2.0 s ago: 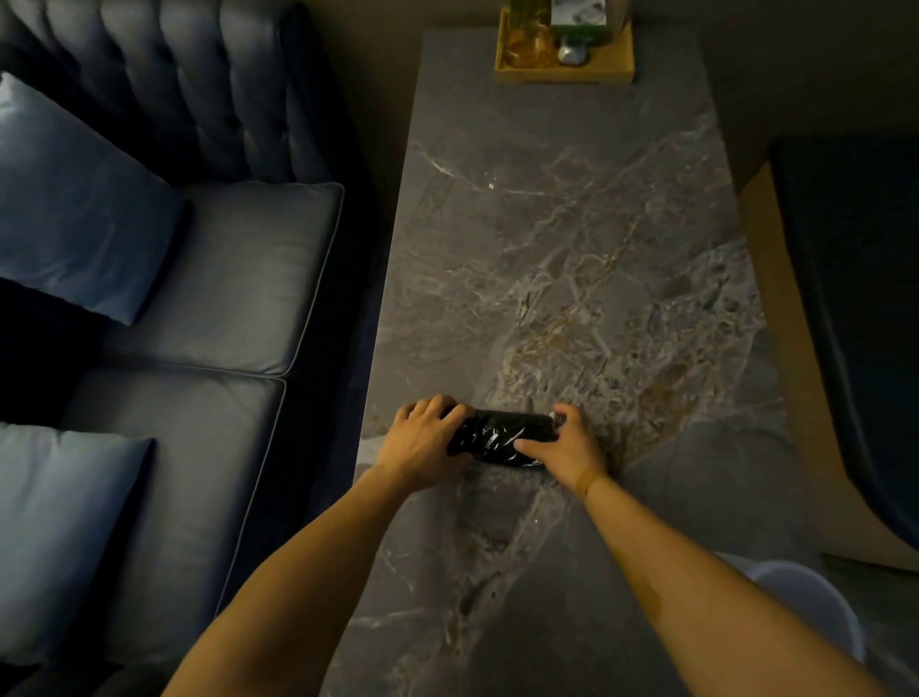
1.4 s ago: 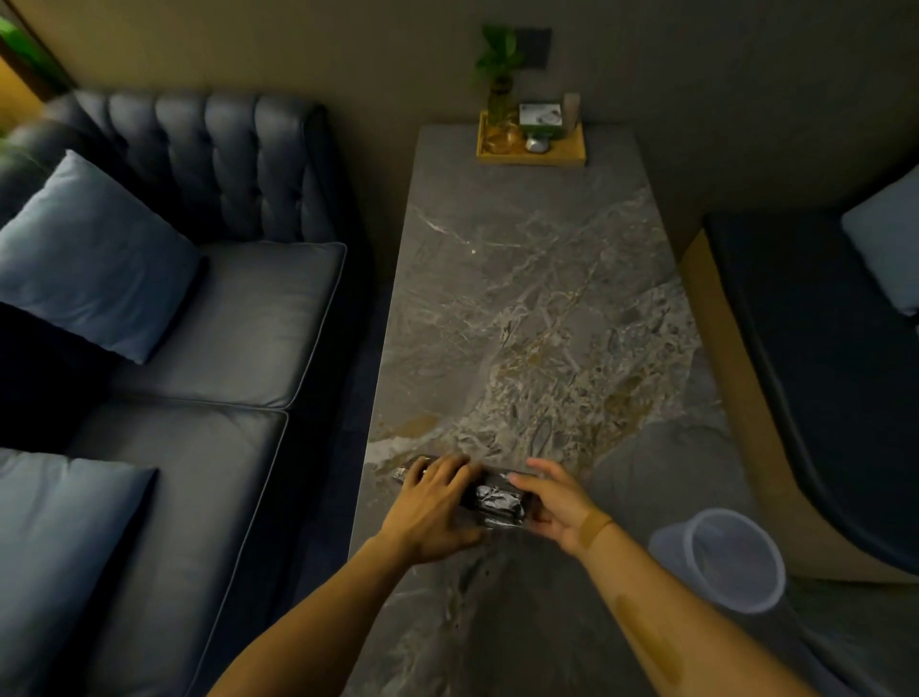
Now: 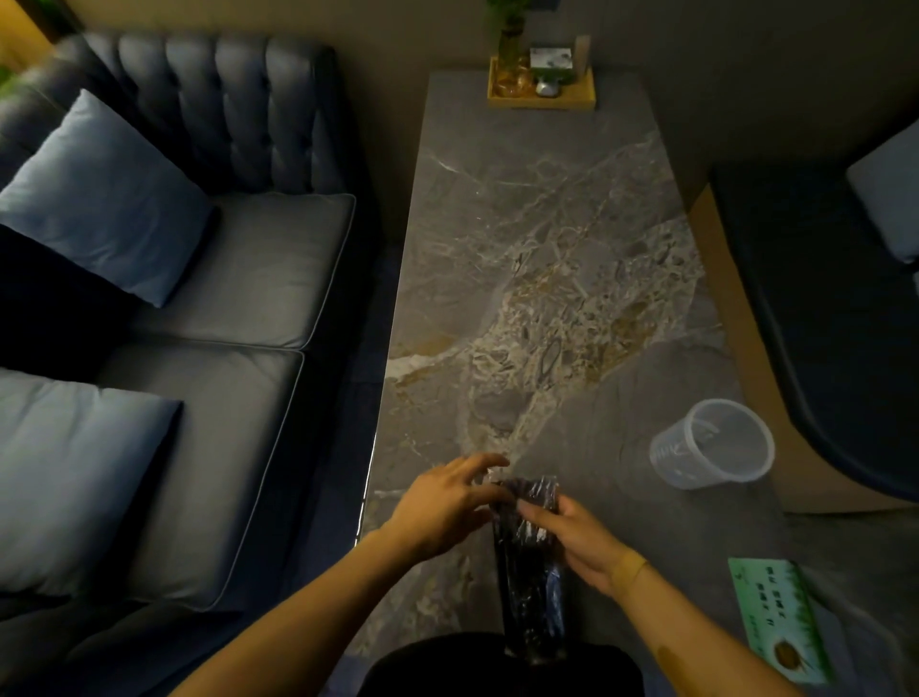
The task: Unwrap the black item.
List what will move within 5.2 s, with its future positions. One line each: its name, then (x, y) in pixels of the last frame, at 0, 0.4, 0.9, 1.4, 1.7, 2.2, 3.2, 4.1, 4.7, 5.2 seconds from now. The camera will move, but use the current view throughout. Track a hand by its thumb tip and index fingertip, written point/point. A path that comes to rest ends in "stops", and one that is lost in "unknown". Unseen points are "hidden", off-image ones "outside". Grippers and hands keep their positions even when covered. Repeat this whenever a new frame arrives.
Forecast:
bundle of black straws: (530, 572) (531, 584) (533, 574) (527, 562) (520, 550) (511, 543) (504, 521) (503, 477) (506, 489) (500, 429)
clear plastic wrapper: (530, 563) (531, 569) (533, 553) (527, 538) (522, 534) (518, 531) (527, 503) (526, 460) (521, 473) (526, 510)
left hand: (499, 512)/(519, 489) (499, 462)/(502, 467) (480, 415)/(482, 416) (487, 446)/(489, 444) (478, 450)/(483, 452) (486, 447)/(492, 446) (466, 427)/(470, 432) (496, 421)/(496, 422) (501, 426)/(504, 426) (547, 420)/(535, 406)
right hand: (515, 512)/(508, 493) (510, 566)/(505, 507) (516, 561)/(507, 528) (511, 552)/(500, 516) (496, 517)/(517, 465) (489, 465)/(496, 436) (555, 427)/(554, 433) (572, 403)/(561, 389) (544, 421)/(544, 413) (536, 422)/(545, 413)

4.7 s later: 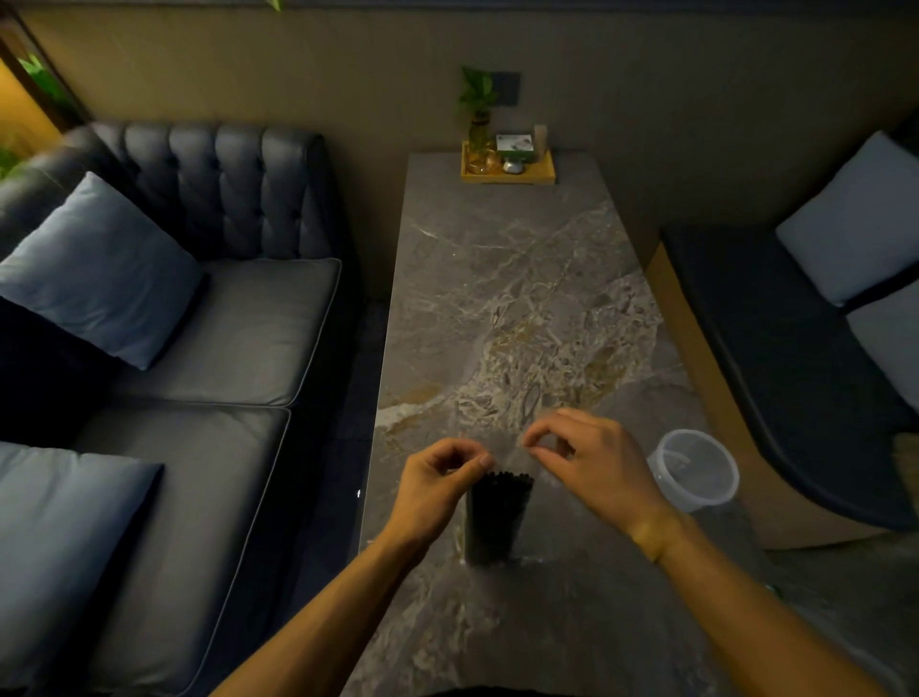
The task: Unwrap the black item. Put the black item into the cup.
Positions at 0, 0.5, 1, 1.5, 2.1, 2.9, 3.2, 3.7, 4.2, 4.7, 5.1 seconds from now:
bundle of black straws: (497, 516) (489, 458) (508, 488) (518, 471) (519, 456) (553, 460) (553, 467) (552, 439) (558, 430) (587, 426) (613, 427)
clear plastic wrapper: (510, 500) (516, 532) (517, 518) (515, 494) (510, 444) (568, 444) (605, 456) (631, 439) (646, 429) (660, 421) (670, 410)
left hand: (489, 458)/(492, 458) (530, 447)/(519, 436) (491, 439)/(492, 439) (493, 440)/(494, 439) (463, 415)/(462, 395) (469, 477)/(467, 471) (487, 464)/(483, 453) (521, 419)/(520, 407) (548, 390)/(555, 380) (588, 366)/(596, 356) (626, 346)/(638, 340)
right hand: (528, 450)/(527, 442) (520, 451)/(527, 443) (557, 439)/(563, 439) (581, 426)/(583, 411) (542, 428)/(544, 423) (679, 384)/(677, 379) (748, 414)/(742, 410) (763, 417)/(750, 415) (765, 419)/(755, 417) (766, 421)/(764, 424) (763, 426)/(767, 430)

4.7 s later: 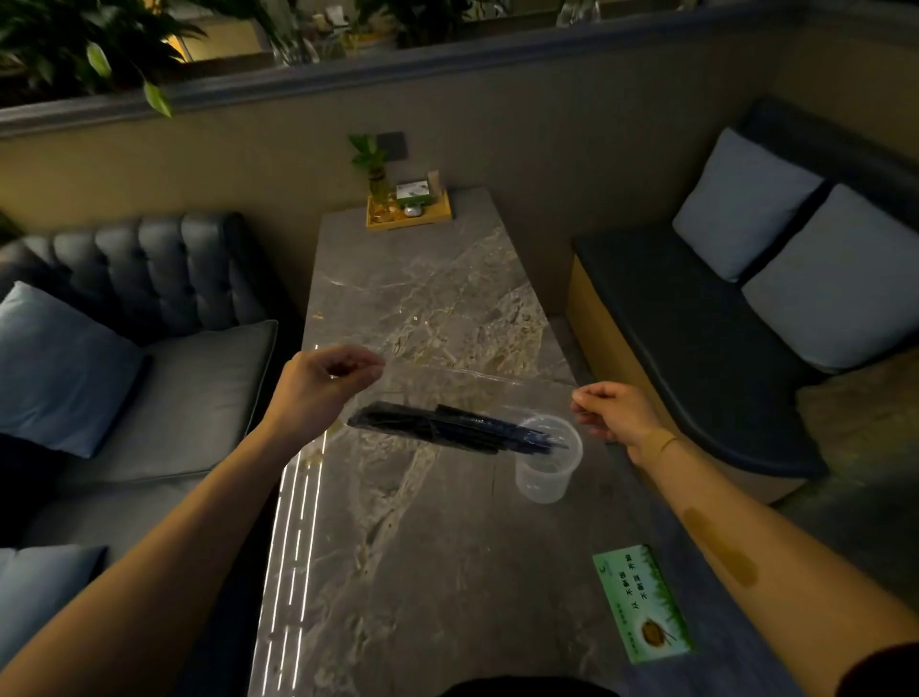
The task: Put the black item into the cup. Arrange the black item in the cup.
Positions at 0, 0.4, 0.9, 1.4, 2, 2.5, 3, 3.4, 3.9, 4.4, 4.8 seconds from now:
bundle of black straws: (448, 428) (470, 424) (509, 426) (544, 427) stops
clear plastic wrapper: (467, 410) (473, 399) (498, 384) (519, 357) (509, 328) (492, 324) (385, 374) (341, 479) (345, 560) (361, 584) (361, 571)
left hand: (379, 373)/(382, 363) (399, 350)/(403, 344) (437, 321)/(439, 314) (488, 286)/(488, 282) (485, 247)/(485, 246) (443, 239)/(444, 236) (271, 333)/(274, 335) (240, 480)/(243, 482) (258, 555)/(253, 544) (278, 574)/(272, 557) (288, 552)/(287, 532)
right hand: (575, 394)/(572, 396) (579, 399)/(578, 401) (593, 409)/(592, 410) (596, 423)/(598, 423) (599, 409)/(596, 409) (599, 393)/(597, 393) (519, 348)/(512, 351) (434, 436)/(446, 408) (438, 512)/(437, 495) (449, 543)/(454, 530) (463, 534)/(472, 519)

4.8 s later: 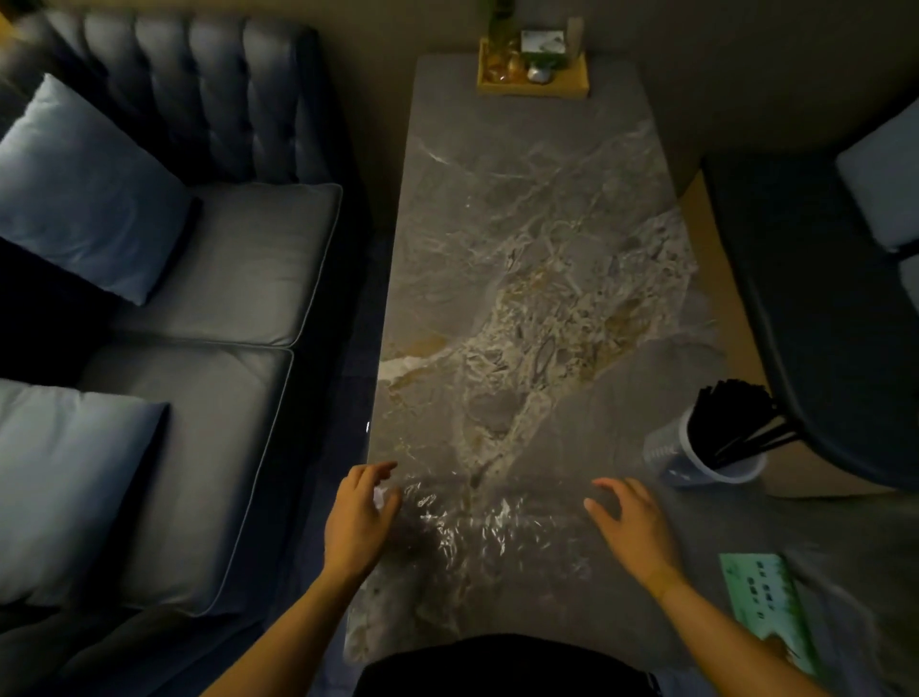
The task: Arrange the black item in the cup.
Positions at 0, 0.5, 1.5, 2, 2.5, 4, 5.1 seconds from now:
bundle of black straws: (731, 425) (731, 425) (730, 422) (741, 434) (754, 430) (707, 420) (700, 428)
left hand: (399, 487)/(396, 464) (580, 508)/(572, 481) (770, 425)/(727, 356) (812, 455)/(766, 387) (815, 434)/(777, 386) (769, 435)/(716, 369) (765, 450)/(712, 371)
right hand: (587, 505)/(595, 488) (730, 558)/(735, 541) (723, 451)/(721, 391) (730, 431)/(705, 415) (743, 425)/(728, 399) (701, 434)/(691, 385) (695, 456)/(699, 390)

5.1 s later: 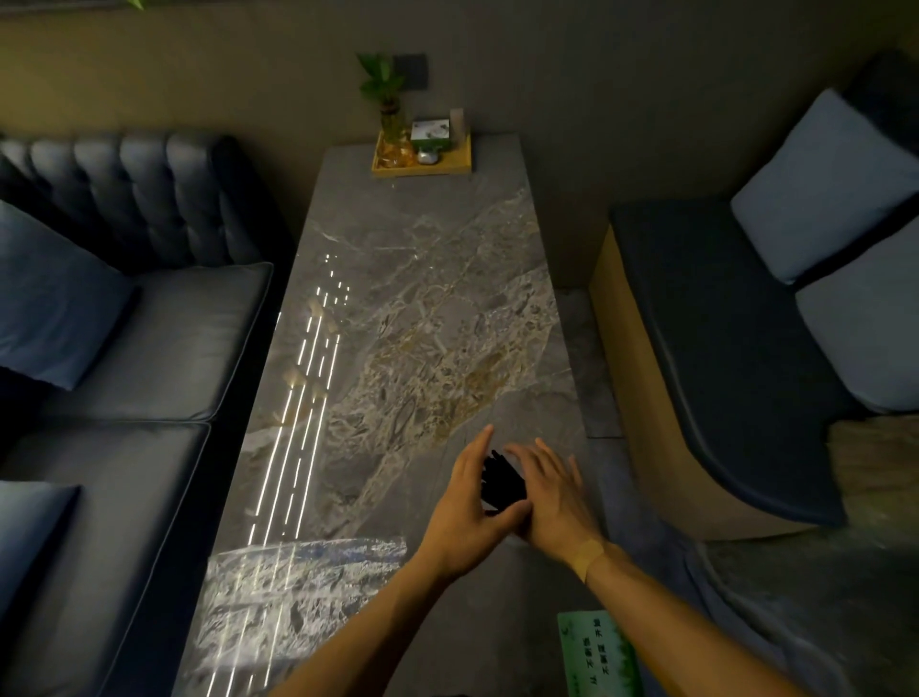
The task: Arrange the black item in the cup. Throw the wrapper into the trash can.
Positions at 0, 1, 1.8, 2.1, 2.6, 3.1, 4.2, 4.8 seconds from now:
clear plastic wrapper: (299, 596) (299, 596) (299, 596) (299, 596) (307, 625) (360, 627) outside outside
left hand: (530, 502)/(490, 427) (432, 634)/(412, 579) (205, 645)/(208, 595) (232, 612)/(246, 534) (241, 587)/(255, 560) (278, 603)/(286, 600) outside outside
right hand: (497, 511)/(509, 443) (567, 606)/(573, 570) (382, 622)/(421, 579) (368, 629)/(422, 622) (391, 639)/(401, 646) (445, 613)/(454, 612) outside outside

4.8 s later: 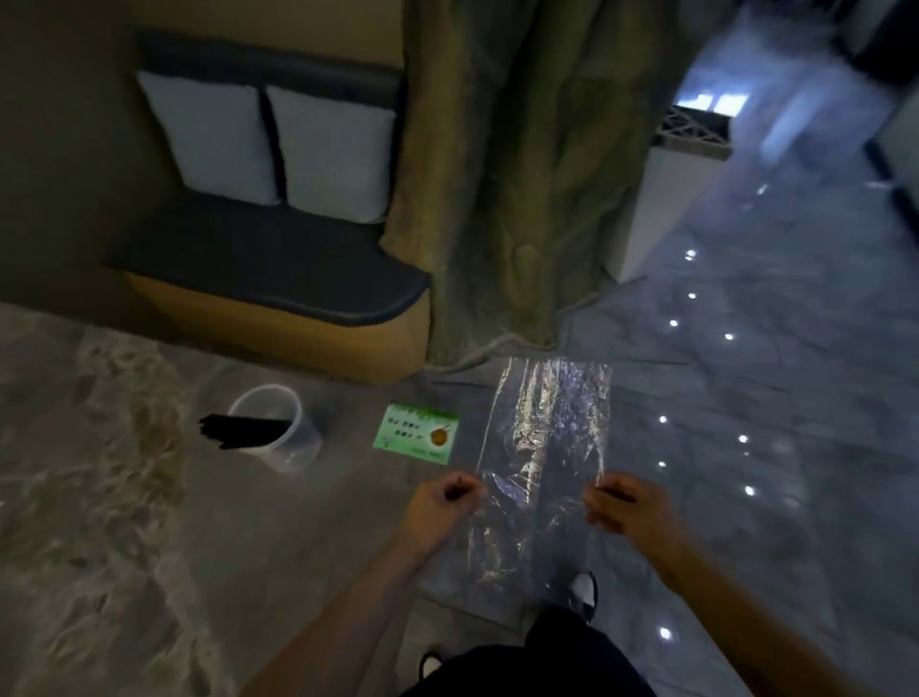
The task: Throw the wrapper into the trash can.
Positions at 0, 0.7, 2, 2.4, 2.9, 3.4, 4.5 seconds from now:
clear plastic wrapper: (540, 463) (755, 403) (785, 247) (831, 216) (877, 175) (847, 130) (855, 65)
left hand: (490, 493)/(489, 495) (692, 429)/(695, 420) (733, 246)/(738, 239) (787, 213)/(793, 206) (834, 178)/(836, 175) (810, 135)/(813, 133) (828, 78)/(829, 76)
right hand: (592, 494)/(590, 490) (808, 439)/(806, 434) (834, 256)/(832, 258) (880, 228)/(876, 230) (916, 190)/(911, 191) (885, 136)/(882, 135) (886, 70)/(882, 68)

